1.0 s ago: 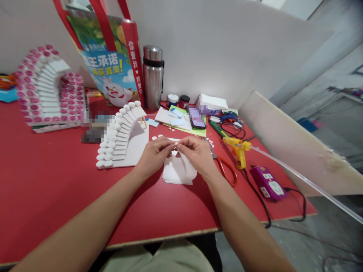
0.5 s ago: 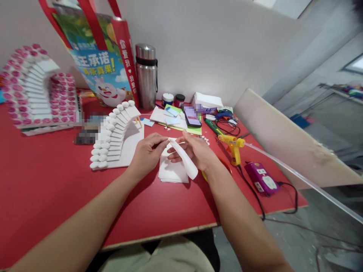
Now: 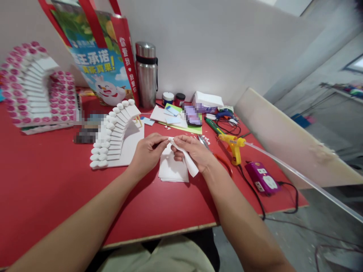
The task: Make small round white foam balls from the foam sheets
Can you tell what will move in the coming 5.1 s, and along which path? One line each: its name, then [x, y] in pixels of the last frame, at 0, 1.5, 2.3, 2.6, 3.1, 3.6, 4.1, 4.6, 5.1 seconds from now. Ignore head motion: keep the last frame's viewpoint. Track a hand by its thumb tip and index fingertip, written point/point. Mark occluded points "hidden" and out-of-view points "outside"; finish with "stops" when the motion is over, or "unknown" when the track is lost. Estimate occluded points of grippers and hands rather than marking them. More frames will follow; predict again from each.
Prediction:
thin white foam sheet piece: [185, 157] [183, 157] [180, 162] [179, 162] [182, 165] [183, 166] [183, 165] [181, 160] [179, 150]
left hand: [169, 141]/[173, 143] [168, 141]/[171, 144] [169, 143]/[171, 150] [170, 144]/[172, 141] [171, 146]/[176, 140] [171, 144]/[173, 143] [172, 146]/[178, 139] [172, 143]/[177, 143] [170, 141]/[173, 142]

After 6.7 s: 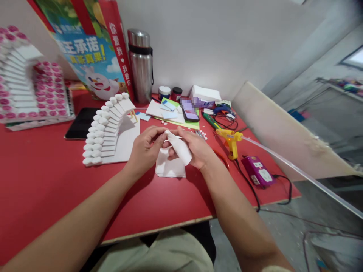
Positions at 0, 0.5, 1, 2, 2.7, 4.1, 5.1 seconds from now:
thin white foam sheet piece: [179, 147] [170, 136] [168, 136] [169, 136] [171, 136] [169, 134] [168, 132]
right hand: [176, 125]/[166, 134] [168, 134]/[165, 139] [168, 136]/[167, 144] [169, 136]/[171, 142] [171, 137]/[168, 139] [170, 134]/[173, 148] [169, 133]/[166, 145]

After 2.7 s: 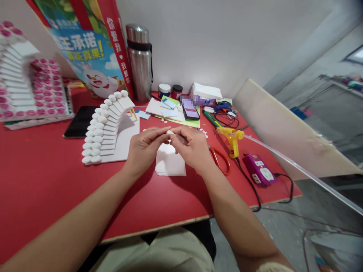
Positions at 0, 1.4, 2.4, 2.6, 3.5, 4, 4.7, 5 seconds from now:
thin white foam sheet piece: [170, 134] [168, 132] [168, 130] [169, 130] [178, 140] [175, 141] [171, 133] [171, 133]
right hand: [170, 135]/[167, 137] [169, 133]/[173, 147] [168, 131]/[166, 143] [169, 131]/[163, 136] [179, 120]/[169, 137] [171, 132]/[166, 135] [168, 132]/[170, 138] [170, 134]/[170, 139]

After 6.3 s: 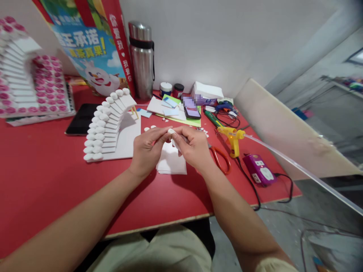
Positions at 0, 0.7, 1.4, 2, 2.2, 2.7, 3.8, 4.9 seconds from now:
left hand: [171, 134]/[177, 131] [169, 132]/[171, 127] [168, 130]/[169, 129] [170, 133]/[171, 128] [169, 133]/[170, 128] [169, 133]/[170, 128] [172, 134]/[171, 132] [171, 133]/[174, 131]
right hand: [171, 132]/[168, 139] [166, 135]/[165, 130] [179, 121]/[166, 124] [176, 125]/[172, 134] [173, 130]/[169, 135] [170, 131]/[173, 140] [171, 134]/[171, 140] [172, 134]/[173, 140]

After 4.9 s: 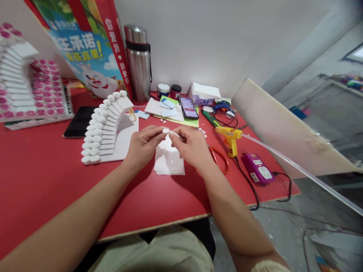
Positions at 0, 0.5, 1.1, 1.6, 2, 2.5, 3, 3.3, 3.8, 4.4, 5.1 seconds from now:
right hand: [169, 134]/[170, 140] [166, 133]/[166, 142] [169, 136]/[170, 143] [168, 135]/[168, 144] [168, 134]/[166, 143] [168, 134]/[168, 143] [168, 135]/[170, 138] [172, 136]/[172, 138] [174, 121]/[169, 134] [168, 134]/[171, 137] [170, 129]/[174, 135]

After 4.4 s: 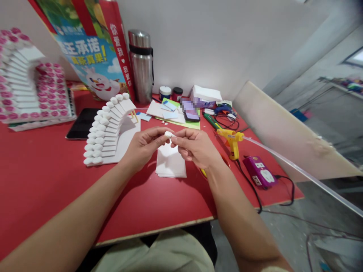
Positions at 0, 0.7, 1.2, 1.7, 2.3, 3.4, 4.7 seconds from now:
right hand: [171, 137]/[173, 139] [172, 132]/[176, 138] [173, 137]/[169, 139] [173, 136]/[169, 138] [172, 139]/[170, 141] [171, 142]/[167, 134] [176, 130]/[176, 137]

